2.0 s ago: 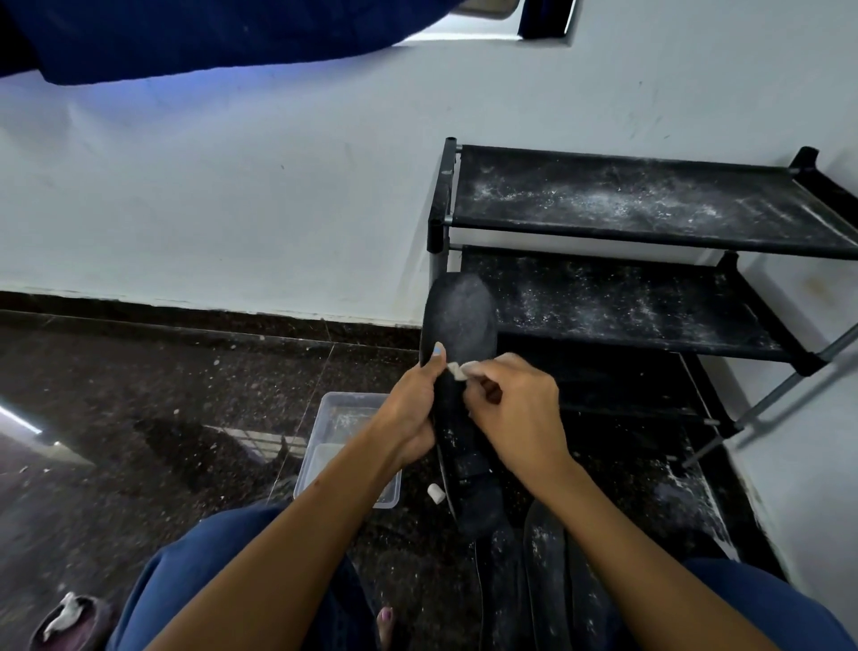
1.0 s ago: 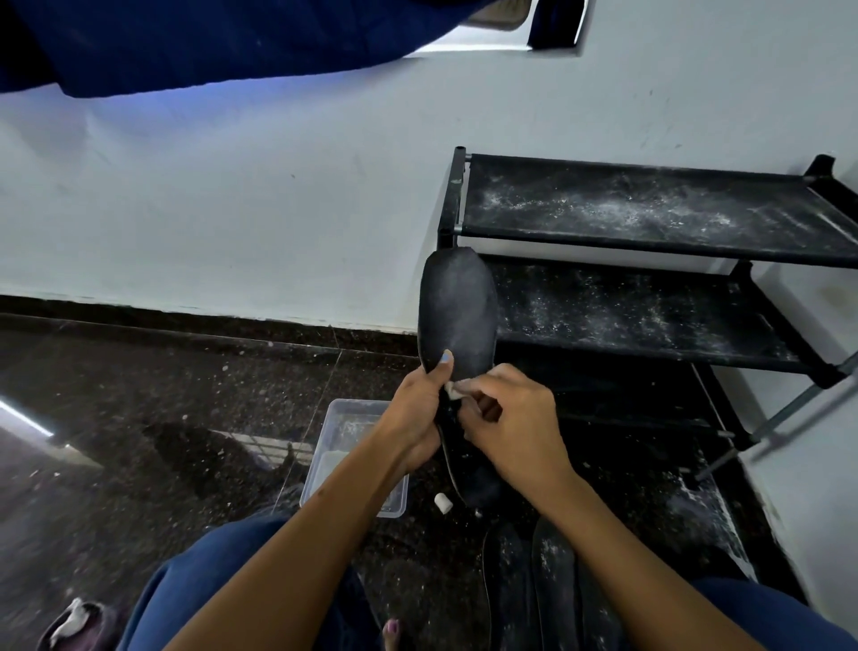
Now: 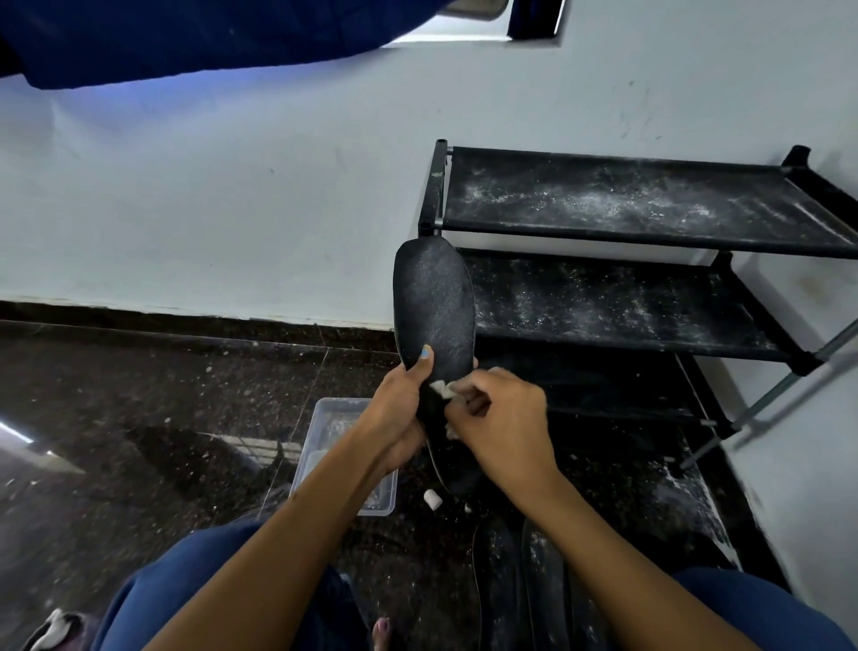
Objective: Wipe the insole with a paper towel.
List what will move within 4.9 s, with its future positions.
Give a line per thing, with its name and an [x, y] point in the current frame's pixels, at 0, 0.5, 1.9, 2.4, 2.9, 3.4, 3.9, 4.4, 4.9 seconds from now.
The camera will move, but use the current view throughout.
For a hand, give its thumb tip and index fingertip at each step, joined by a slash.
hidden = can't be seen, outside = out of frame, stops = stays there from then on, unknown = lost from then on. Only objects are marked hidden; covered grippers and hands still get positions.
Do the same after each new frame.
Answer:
black insole: [444, 361] [445, 361] [431, 336] [423, 332] [418, 331] [416, 332] [414, 333] [411, 329] [421, 331]
crumpled white paper towel: [442, 389] [431, 400] [426, 416] [447, 398] [453, 400] [430, 420] [422, 430] [444, 409] [431, 403]
left hand: [433, 347]/[467, 356] [430, 348]/[459, 354] [418, 346]/[444, 344] [413, 344]/[440, 345] [410, 341]/[439, 341] [410, 341]/[436, 341] [407, 342]/[434, 340] [403, 338]/[430, 337] [415, 346]/[442, 347]
right hand: [454, 403]/[446, 393] [443, 411]/[432, 399] [436, 425]/[426, 416] [454, 411]/[446, 400] [458, 407]/[453, 401] [441, 428]/[432, 419] [437, 434]/[426, 427] [445, 410]/[443, 404] [447, 410]/[434, 399]

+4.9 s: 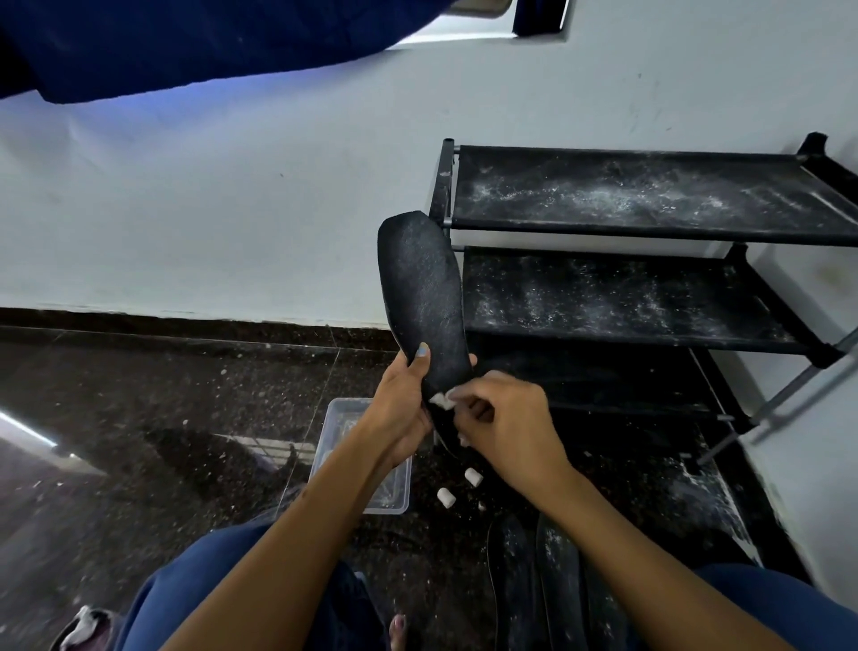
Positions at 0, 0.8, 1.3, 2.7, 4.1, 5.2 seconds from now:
black insole: [432, 330] [433, 332] [427, 330] [422, 386] [456, 407] [469, 441]
crumpled white paper towel: [444, 401] [447, 398] [460, 392] [470, 415] [435, 403] [489, 352]
left hand: [427, 345]/[453, 346] [428, 348]/[454, 345] [424, 347]/[450, 344] [356, 319]/[443, 336] [414, 328]/[489, 363] [477, 358]/[523, 425]
right hand: [459, 408]/[447, 397] [461, 407]/[448, 399] [478, 395]/[463, 390] [458, 407]/[458, 402] [446, 416]/[436, 401] [504, 361]/[490, 345]

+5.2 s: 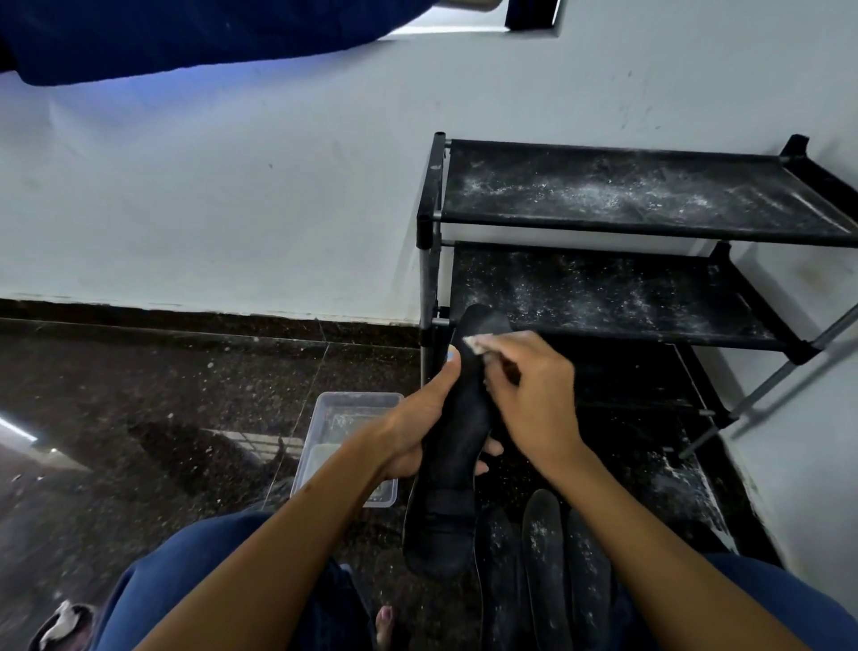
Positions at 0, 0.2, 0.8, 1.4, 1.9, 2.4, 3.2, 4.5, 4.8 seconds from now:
black insole: [456, 432] [459, 437] [446, 420] [450, 411] [449, 414] [450, 416] [443, 409] [463, 502] [451, 575]
crumpled white paper towel: [476, 345] [494, 337] [451, 378] [454, 382] [474, 367] [471, 366] [450, 387] [474, 537] [461, 612]
left hand: [465, 351]/[508, 417] [461, 352]/[514, 423] [437, 334]/[496, 395] [436, 333]/[489, 384] [422, 333]/[487, 383] [428, 332]/[489, 383] [410, 330]/[466, 366] [458, 466]/[453, 490] [439, 567]/[434, 572]
right hand: [491, 354]/[477, 338] [509, 345]/[496, 330] [466, 387]/[447, 380] [465, 390]/[453, 385] [486, 373]/[474, 376] [483, 372]/[472, 367] [461, 396]/[449, 389] [470, 523]/[463, 525] [459, 603]/[458, 604]

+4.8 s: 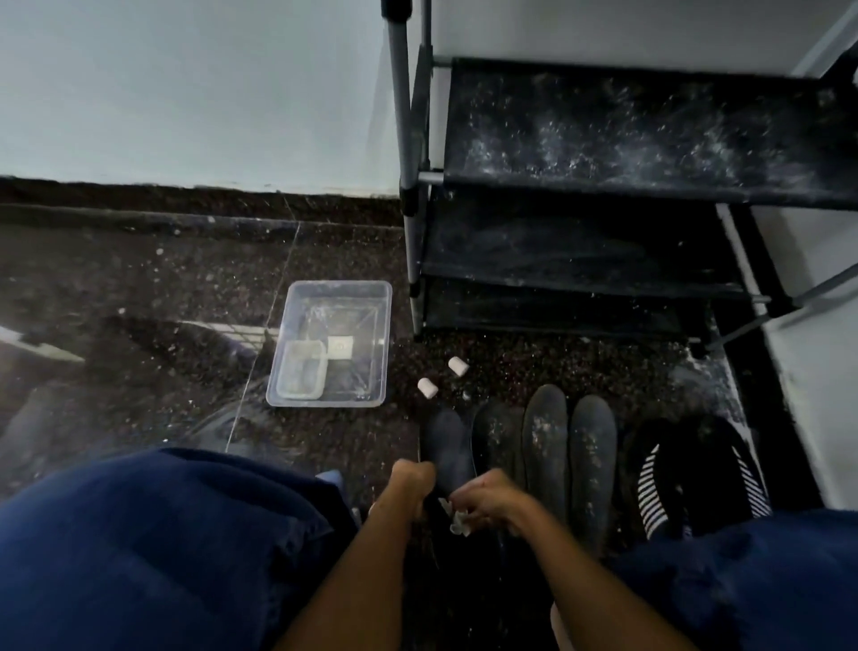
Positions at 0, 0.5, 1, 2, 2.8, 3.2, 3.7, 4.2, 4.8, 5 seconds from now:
black insole: [497, 459] [497, 459] [497, 459] [502, 441] [623, 265] [539, 309] [511, 339] [571, 381] [580, 405] [566, 408]
crumpled white paper towel: [457, 518] [438, 530] [497, 521] [510, 475] [676, 341] [611, 372] [629, 421] [671, 180] [647, 176] [583, 241]
left hand: [433, 471]/[427, 473] [415, 494]/[419, 488] [415, 483]/[411, 480] [485, 448]/[488, 443] [567, 206]/[591, 247] [479, 114]/[590, 185] [426, 117]/[579, 204] [554, 185]/[639, 248] [591, 218]/[647, 225] [569, 217]/[635, 250]
right hand: [455, 509]/[453, 511] [426, 514]/[432, 510] [501, 509]/[504, 502] [510, 473]/[516, 467] [655, 333]/[688, 317] [590, 369]/[605, 350] [617, 421]/[574, 381] [696, 185]/[690, 131] [678, 196]/[670, 156] [595, 258]/[577, 226]

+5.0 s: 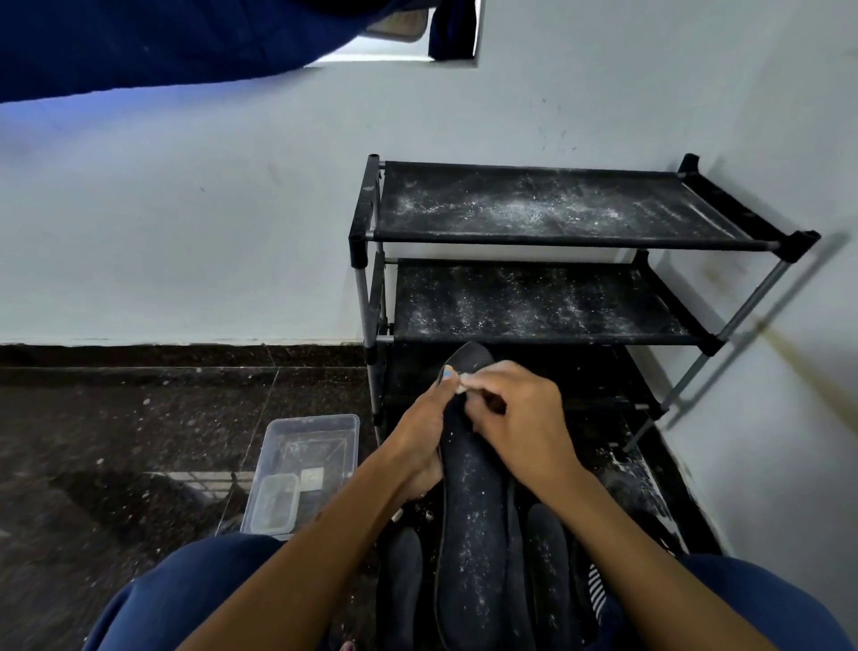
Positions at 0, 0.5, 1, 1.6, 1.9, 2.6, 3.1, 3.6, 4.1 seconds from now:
black insole: [473, 489] [485, 484] [477, 481] [477, 475] [484, 478] [479, 488] [477, 490] [483, 476] [470, 459]
crumpled white paper towel: [464, 383] [483, 368] [450, 394] [466, 375] [484, 361] [492, 355] [459, 378] [488, 368] [498, 356]
left hand: [456, 369]/[496, 385] [446, 365]/[496, 388] [438, 361]/[485, 390] [437, 363]/[484, 387] [444, 365]/[492, 386] [461, 378]/[502, 399] [450, 371]/[494, 392] [439, 366]/[492, 389] [426, 358]/[478, 377]
right hand: [472, 391]/[460, 375] [495, 378]/[486, 364] [453, 407]/[442, 396] [474, 390]/[463, 378] [496, 368]/[485, 353] [502, 366]/[493, 351] [460, 397]/[448, 379] [500, 375]/[490, 363] [513, 367]/[504, 355]

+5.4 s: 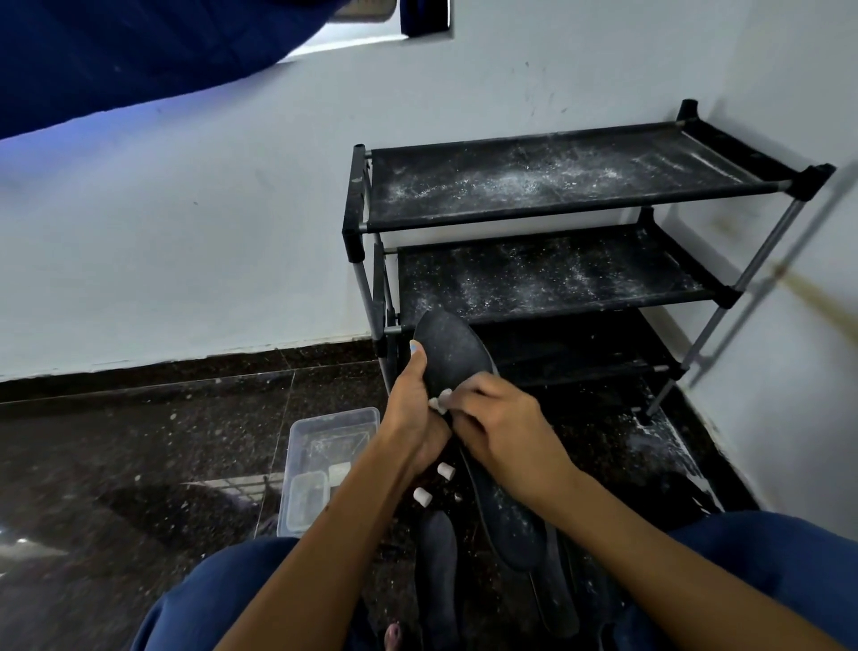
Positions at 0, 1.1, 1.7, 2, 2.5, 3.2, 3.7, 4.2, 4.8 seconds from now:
black insole: [481, 432] [482, 407] [478, 408] [480, 419] [470, 406] [450, 380] [453, 353] [447, 354] [454, 352]
crumpled white paper towel: [441, 401] [486, 356] [514, 336] [466, 362] [461, 379] [445, 402] [469, 377] [443, 405] [461, 382]
left hand: [423, 342]/[473, 354] [441, 344]/[478, 348] [439, 341]/[476, 346] [457, 349]/[487, 352] [449, 353]/[479, 358] [420, 339]/[448, 337] [432, 347]/[456, 345] [426, 346]/[447, 343] [447, 353]/[472, 355]
right hand: [447, 404]/[438, 403] [494, 364]/[483, 356] [533, 342]/[520, 332] [477, 373]/[465, 359] [478, 385]/[460, 375] [461, 409]/[445, 399] [484, 382]/[470, 372] [452, 414]/[436, 408] [472, 385]/[462, 377]

